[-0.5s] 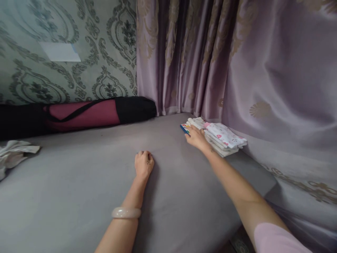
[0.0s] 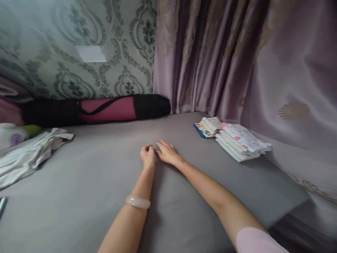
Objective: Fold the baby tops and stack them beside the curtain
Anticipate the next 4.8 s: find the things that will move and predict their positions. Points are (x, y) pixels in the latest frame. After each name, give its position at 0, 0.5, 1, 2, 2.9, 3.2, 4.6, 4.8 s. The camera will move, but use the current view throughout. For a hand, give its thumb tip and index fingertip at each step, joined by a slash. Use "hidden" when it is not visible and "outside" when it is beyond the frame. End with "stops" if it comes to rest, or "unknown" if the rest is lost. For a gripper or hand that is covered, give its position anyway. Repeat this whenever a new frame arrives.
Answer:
pale pink long-sleeved baby top: (31, 155) (31, 155) (31, 155) (49, 154) (109, 150) (124, 147) (146, 159) (149, 158)
right hand: (158, 151)/(156, 143) (156, 150)/(155, 145) (156, 150)/(155, 145) (156, 149)/(155, 145) (147, 151)/(146, 147) (159, 139)/(160, 141) (155, 151)/(150, 149) (157, 148)/(155, 148)

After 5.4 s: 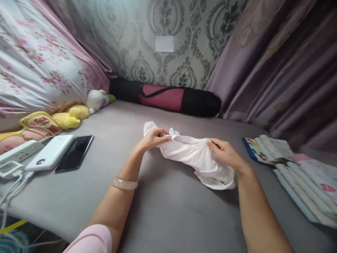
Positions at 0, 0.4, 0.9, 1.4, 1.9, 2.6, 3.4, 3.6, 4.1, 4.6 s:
pale pink long-sleeved baby top: (190, 153) (189, 153) (197, 141) (200, 115) (224, 93) (203, 107) (199, 111) (200, 110) (209, 120) hidden
left hand: (172, 138)/(171, 138) (173, 136)/(171, 139) (174, 114)/(171, 116) (175, 52)/(171, 60) (182, 55)/(176, 64) (178, 47)/(174, 59) (175, 63)/(172, 71) (173, 61)/(172, 69) (162, 69)/(162, 67) (134, 65)/(136, 76)
right hand: (207, 143)/(201, 141) (209, 144)/(203, 142) (220, 130)/(213, 128) (245, 76)/(237, 79) (252, 73)/(237, 79) (245, 66)/(232, 74) (242, 74)/(230, 86) (239, 69)/(231, 81) (262, 83)/(255, 77) outside/(294, 113)

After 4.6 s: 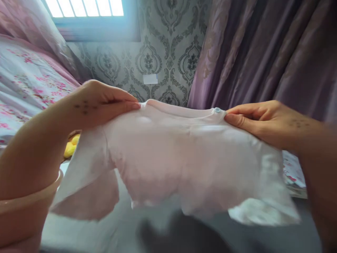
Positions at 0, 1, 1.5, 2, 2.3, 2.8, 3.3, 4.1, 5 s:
pale pink long-sleeved baby top: (176, 160) (175, 193) (174, 178) (173, 175) (173, 175) (172, 175) (175, 172) (173, 166) (173, 165)
left hand: (137, 109)/(136, 111) (159, 148)/(157, 150) (160, 141)/(158, 143) (164, 141)/(163, 142) (166, 145)/(166, 145) (169, 148)/(166, 142) (170, 148)/(170, 141) (192, 149)/(194, 147) (199, 152)/(196, 146)
right hand: (222, 115)/(216, 120) (187, 151)/(188, 153) (185, 144)/(187, 145) (183, 142)/(182, 140) (182, 141)/(180, 140) (182, 146)/(178, 147) (207, 159)/(213, 163) (216, 157)/(219, 157) (232, 156)/(232, 157)

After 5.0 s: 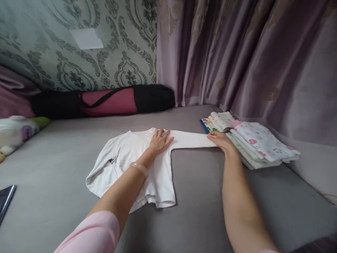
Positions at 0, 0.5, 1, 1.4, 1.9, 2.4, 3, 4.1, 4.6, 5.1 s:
pale pink long-sleeved baby top: (142, 162) (142, 161) (141, 163) (141, 163) (141, 163) (141, 163) (141, 164) (141, 164) (136, 165) (139, 163)
left hand: (173, 138)/(170, 131) (174, 140)/(169, 131) (169, 138)/(169, 131) (170, 138)/(169, 131) (167, 139)/(167, 133) (94, 161)/(91, 156) (100, 174)/(93, 178) (54, 170)/(54, 169) (53, 161)/(51, 164) (45, 162)/(46, 163)
right hand: (207, 136)/(208, 136) (211, 137)/(207, 135) (170, 143)/(172, 135) (193, 143)/(197, 136) (201, 143)/(206, 138) (159, 136)/(157, 131) (117, 141)/(124, 134) (115, 144)/(123, 135) (114, 144)/(120, 136) (113, 144)/(120, 136)

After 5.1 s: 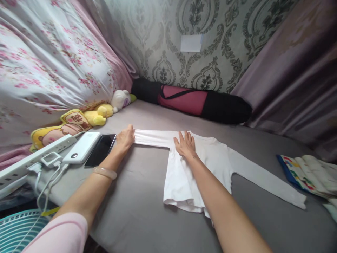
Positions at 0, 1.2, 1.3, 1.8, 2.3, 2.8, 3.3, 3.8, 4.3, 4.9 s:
left hand: (134, 130)/(132, 130) (183, 139)/(180, 134) (181, 140)/(177, 134) (152, 137)/(148, 131) (144, 136)/(142, 130) (160, 186)/(159, 177) (167, 204)/(173, 197) (167, 200)/(168, 198) (156, 192)/(159, 191) (164, 164)/(159, 167)
right hand: (175, 138)/(180, 132) (177, 142)/(180, 132) (178, 140)/(180, 132) (178, 138)/(180, 132) (178, 138)/(180, 132) (234, 194)/(231, 195) (235, 243)/(232, 235) (242, 238)/(229, 228) (257, 236)/(245, 238) (246, 224)/(242, 231)

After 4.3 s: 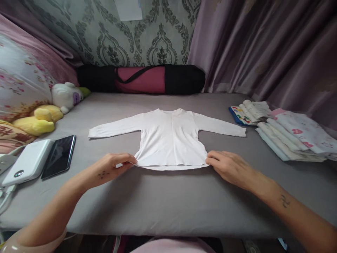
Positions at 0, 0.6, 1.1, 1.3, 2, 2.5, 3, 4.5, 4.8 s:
left hand: (131, 165)/(136, 165) (135, 142)/(134, 147) (144, 131)/(142, 135) (142, 130)/(141, 134) (139, 129)/(138, 132) (139, 128)/(138, 132) (139, 129)/(139, 131) (168, 138)/(168, 139) (201, 133)/(199, 131)
right hand: (216, 162)/(210, 168) (208, 158)/(206, 164) (151, 131)/(150, 124) (150, 130)/(152, 124) (150, 131)/(152, 123) (148, 137)/(151, 127) (136, 166)/(138, 151) (199, 163)/(190, 165) (212, 162)/(214, 167)

